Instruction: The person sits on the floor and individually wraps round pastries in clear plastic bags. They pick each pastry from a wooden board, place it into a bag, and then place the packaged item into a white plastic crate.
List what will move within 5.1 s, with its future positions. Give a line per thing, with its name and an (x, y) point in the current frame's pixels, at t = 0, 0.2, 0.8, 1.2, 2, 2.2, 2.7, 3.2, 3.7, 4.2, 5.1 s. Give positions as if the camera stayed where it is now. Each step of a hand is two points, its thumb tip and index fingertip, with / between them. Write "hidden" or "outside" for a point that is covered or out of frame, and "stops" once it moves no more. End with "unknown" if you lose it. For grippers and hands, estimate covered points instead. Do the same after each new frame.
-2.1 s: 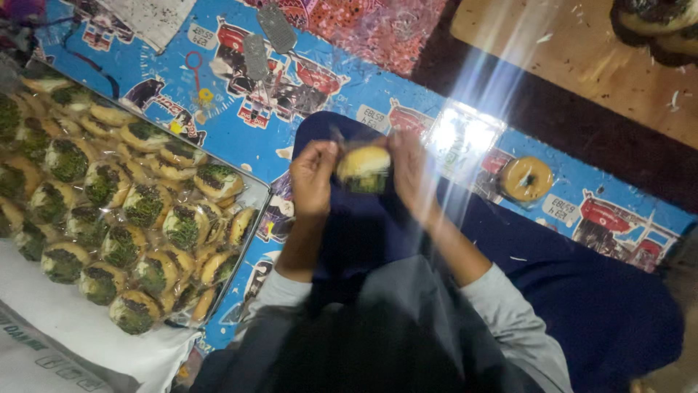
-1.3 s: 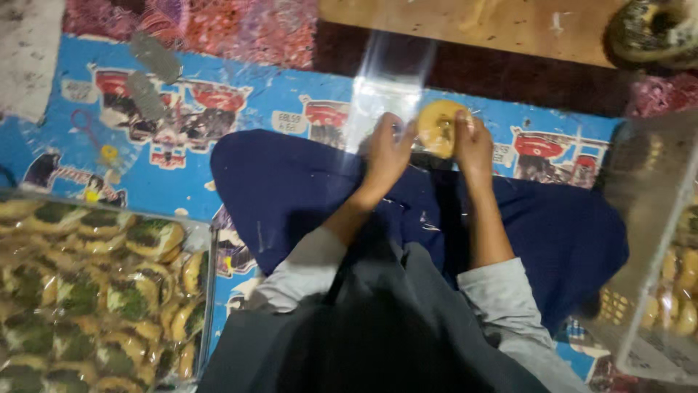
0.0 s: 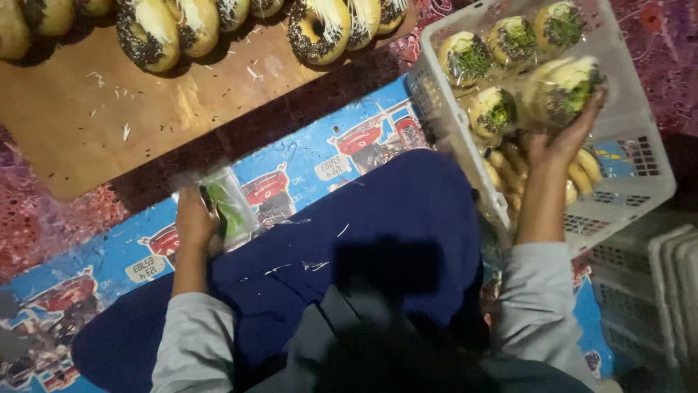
wrapped topped donut: (562, 91) (541, 91) (547, 104) (547, 104) (547, 104) (547, 104) (547, 104) (547, 104) (547, 104) (547, 104) hidden
chocolate and cheese donut: (318, 27) (318, 27) (318, 27) (318, 27) (318, 36) (307, 85) (218, 174) (210, 180) (194, 191) (203, 193) outside
clear plastic bag with green print: hidden hidden (223, 197) (233, 198) (212, 142) (195, 139) (185, 156) (190, 183) (183, 193) (200, 196) outside
left hand: (214, 198)/(198, 180) (209, 198)/(206, 191) (230, 204)/(195, 184) (230, 181)/(219, 173) (163, 133)/(192, 118) (155, 141)/(170, 120) (137, 183)/(159, 126) (165, 200)/(189, 157) (215, 204)/(196, 179) (266, 248)/(244, 227) (147, 376)/(150, 366)
right hand: (600, 95)/(580, 81) (545, 105)/(558, 116) (247, 183)/(239, 172) (251, 199)/(234, 184) (340, 69)/outside (315, 128)/(314, 50) (234, 211)/(229, 156) (216, 221)/(208, 177) (219, 218)/(216, 171) (238, 205)/(230, 167) outside

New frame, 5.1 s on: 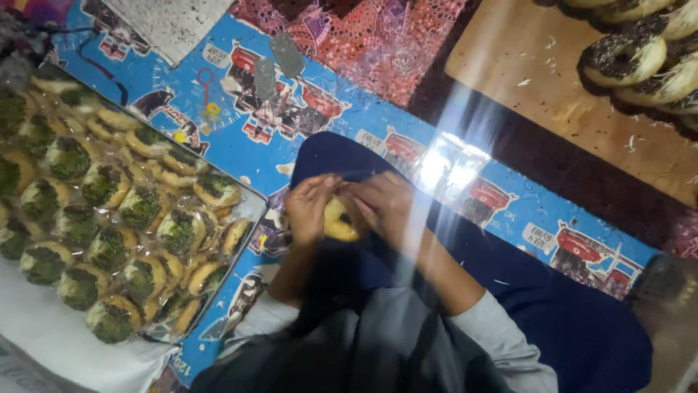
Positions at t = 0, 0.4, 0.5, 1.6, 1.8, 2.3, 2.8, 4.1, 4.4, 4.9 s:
chocolate and cheese donut: (342, 217) (362, 214) (352, 208) (355, 171) (388, 157) (515, 180) (507, 192) stops
chocolate and cheese donut: (622, 60) (622, 60) (622, 60) (622, 60) (622, 60) (622, 60) (622, 60) (622, 60) (623, 44) (547, 130)
clear plastic bag with green print: (342, 213) (364, 207) (353, 202) (352, 174) (385, 160) (511, 184) (510, 192) stops
clear plastic bag with green print: hidden hidden hidden hidden hidden hidden (470, 149) (508, 102) (490, 66) (461, 70)
left hand: (328, 183)/(333, 179) (344, 187)/(349, 181) (323, 185)/(330, 177) (330, 174)/(331, 182) (371, 164)/(368, 168) (450, 140)/(458, 135) (474, 141)/(479, 136) (505, 102)/(509, 71) (485, 66)/(490, 39) (428, 52)/(464, 45)
right hand: (358, 199)/(350, 182) (392, 158)/(389, 139) (421, 166)/(426, 146) (386, 173)/(391, 183) (422, 169)/(428, 161) (536, 166)/(562, 163) (494, 135)/(513, 130) (507, 143)/(527, 109) (625, 75)/(674, 39) (536, 149)/(576, 109)

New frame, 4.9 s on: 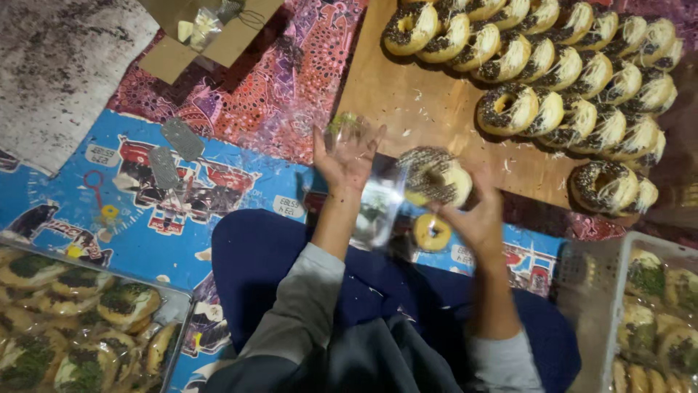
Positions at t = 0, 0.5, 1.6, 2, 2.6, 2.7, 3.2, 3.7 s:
chocolate and cheese donut: (434, 178) (396, 160) (277, 280) (285, 277) (287, 280) (285, 277) (270, 243) (341, 230)
clear plastic bag with green print: (349, 136) (393, 165) (261, 291) (269, 288) (280, 285) (279, 278) (265, 249) (342, 232)
left hand: (315, 127)/(345, 115) (407, 209)/(381, 177) (243, 271)/(244, 262) (254, 272)/(252, 263) (220, 269)/(237, 254) (223, 264)/(255, 255) (238, 276)/(240, 283) (322, 251)/(320, 255)
right hand: (426, 202)/(448, 159) (392, 198)/(427, 162) (269, 278)/(264, 270) (262, 266)/(247, 247) (299, 257)/(287, 247) (300, 252)/(286, 251) (304, 243)/(304, 244) (351, 222)/(350, 214)

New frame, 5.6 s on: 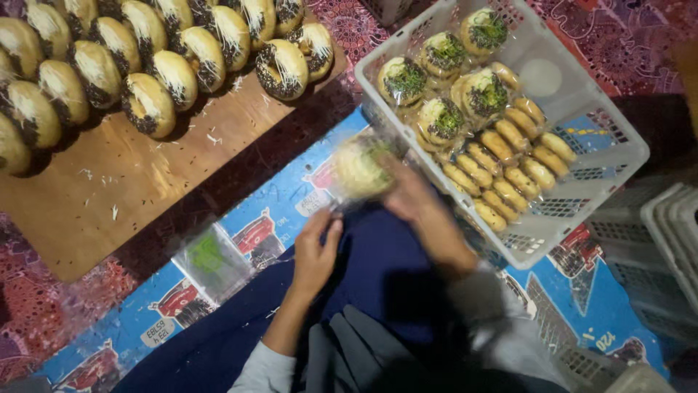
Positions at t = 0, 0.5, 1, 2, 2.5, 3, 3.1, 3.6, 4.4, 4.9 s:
chocolate and cheese donut: (148, 105) (148, 105) (148, 105) (148, 105) (148, 105) (148, 105) (148, 105) (148, 105) (132, 115) (116, 250)
clear plastic bag with green print: hidden hidden hidden hidden hidden hidden (194, 259) (136, 273) (78, 249) (88, 261)
stack of clear plastic bags: (212, 262) (212, 262) (205, 257) (145, 258) (200, 259) (218, 264) stops
left hand: (331, 224)/(320, 206) (222, 279)/(219, 276) (175, 260)/(146, 269) (162, 281)/(154, 263) (155, 267)/(148, 262) (185, 253)/(185, 243) (182, 257)/(179, 252) (121, 270)/(106, 267) (34, 267)/(45, 249) (42, 291)/(44, 264)
right hand: (388, 153)/(367, 147) (415, 93)/(430, 66) (348, 134)/(349, 104) (161, 268)/(128, 247) (221, 255)/(229, 241) (192, 244)/(201, 217) (182, 245)/(184, 223) (130, 280)/(114, 268) (153, 150)/(100, 84) (125, 287)/(98, 236)

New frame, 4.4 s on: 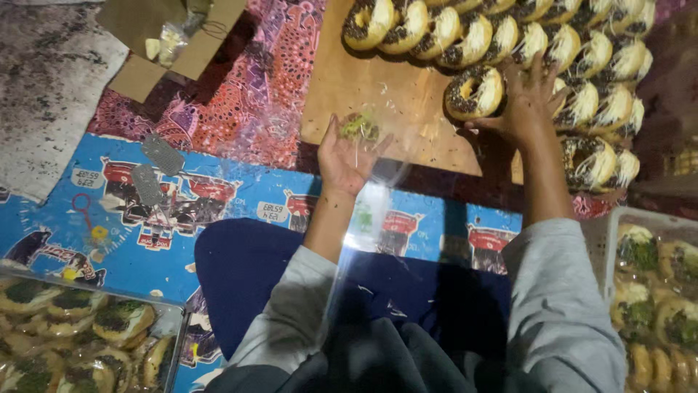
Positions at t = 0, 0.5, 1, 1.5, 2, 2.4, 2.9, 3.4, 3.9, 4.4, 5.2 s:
chocolate and cheese donut: (474, 93) (401, 169) (391, 173) (323, 223) (261, 316) (257, 306) (275, 303) (249, 274) (420, 217) stops
clear plastic bag with green print: (362, 136) (359, 149) (386, 166) (325, 220) (263, 307) (260, 300) (274, 296) (249, 274) (420, 217) stops
left hand: (335, 121)/(354, 119) (318, 139)/(345, 127) (399, 217)/(360, 184) (331, 271)/(329, 254) (233, 297)/(239, 285) (208, 313)/(216, 300) (214, 291)/(242, 283) (214, 300)/(219, 308) (363, 201)/(366, 188) unknown
right hand: (473, 129)/(508, 66) (396, 202)/(433, 160) (386, 199)/(417, 164) (340, 246)/(342, 216) (240, 317)/(234, 307) (298, 247)/(294, 235) (272, 276)/(262, 277) (276, 269)/(284, 273) (417, 217)/(428, 212) (376, 183)/(373, 175) (382, 212)/(370, 192)

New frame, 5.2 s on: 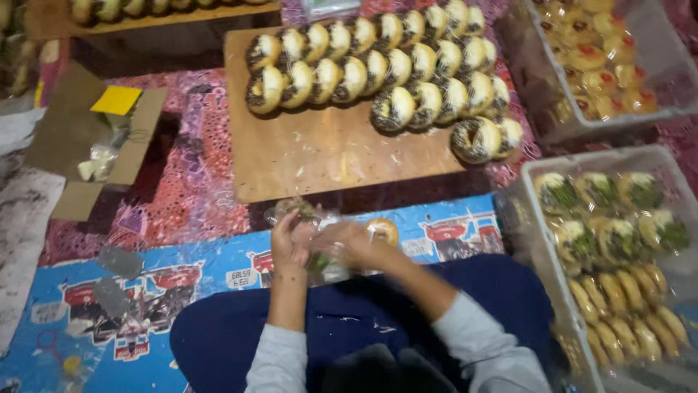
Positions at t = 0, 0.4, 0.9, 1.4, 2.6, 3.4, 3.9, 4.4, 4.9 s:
chocolate and cheese donut: (393, 108) (385, 128) (300, 216) (296, 234) (232, 365) (210, 367) (221, 375) (224, 354) (371, 242)
clear plastic bag with green print: (303, 218) (273, 203) (282, 216) (286, 245) (221, 373) (199, 369) (206, 374) (218, 357) (365, 244)
left hand: (290, 206)/(288, 191) (238, 197)/(262, 188) (256, 218)/(279, 188) (314, 299)/(294, 275) (195, 389)/(190, 379) (150, 391)/(166, 392) (159, 377)/(172, 374) outside (257, 270)/(251, 264)
right hand: (328, 241)/(310, 227) (384, 153)/(384, 105) (291, 244)/(301, 199) (302, 260)/(301, 225) (254, 373)/(239, 344) (213, 321)/(220, 333) (215, 340)/(218, 340) (259, 340)/(265, 344) (366, 241)/(368, 234)

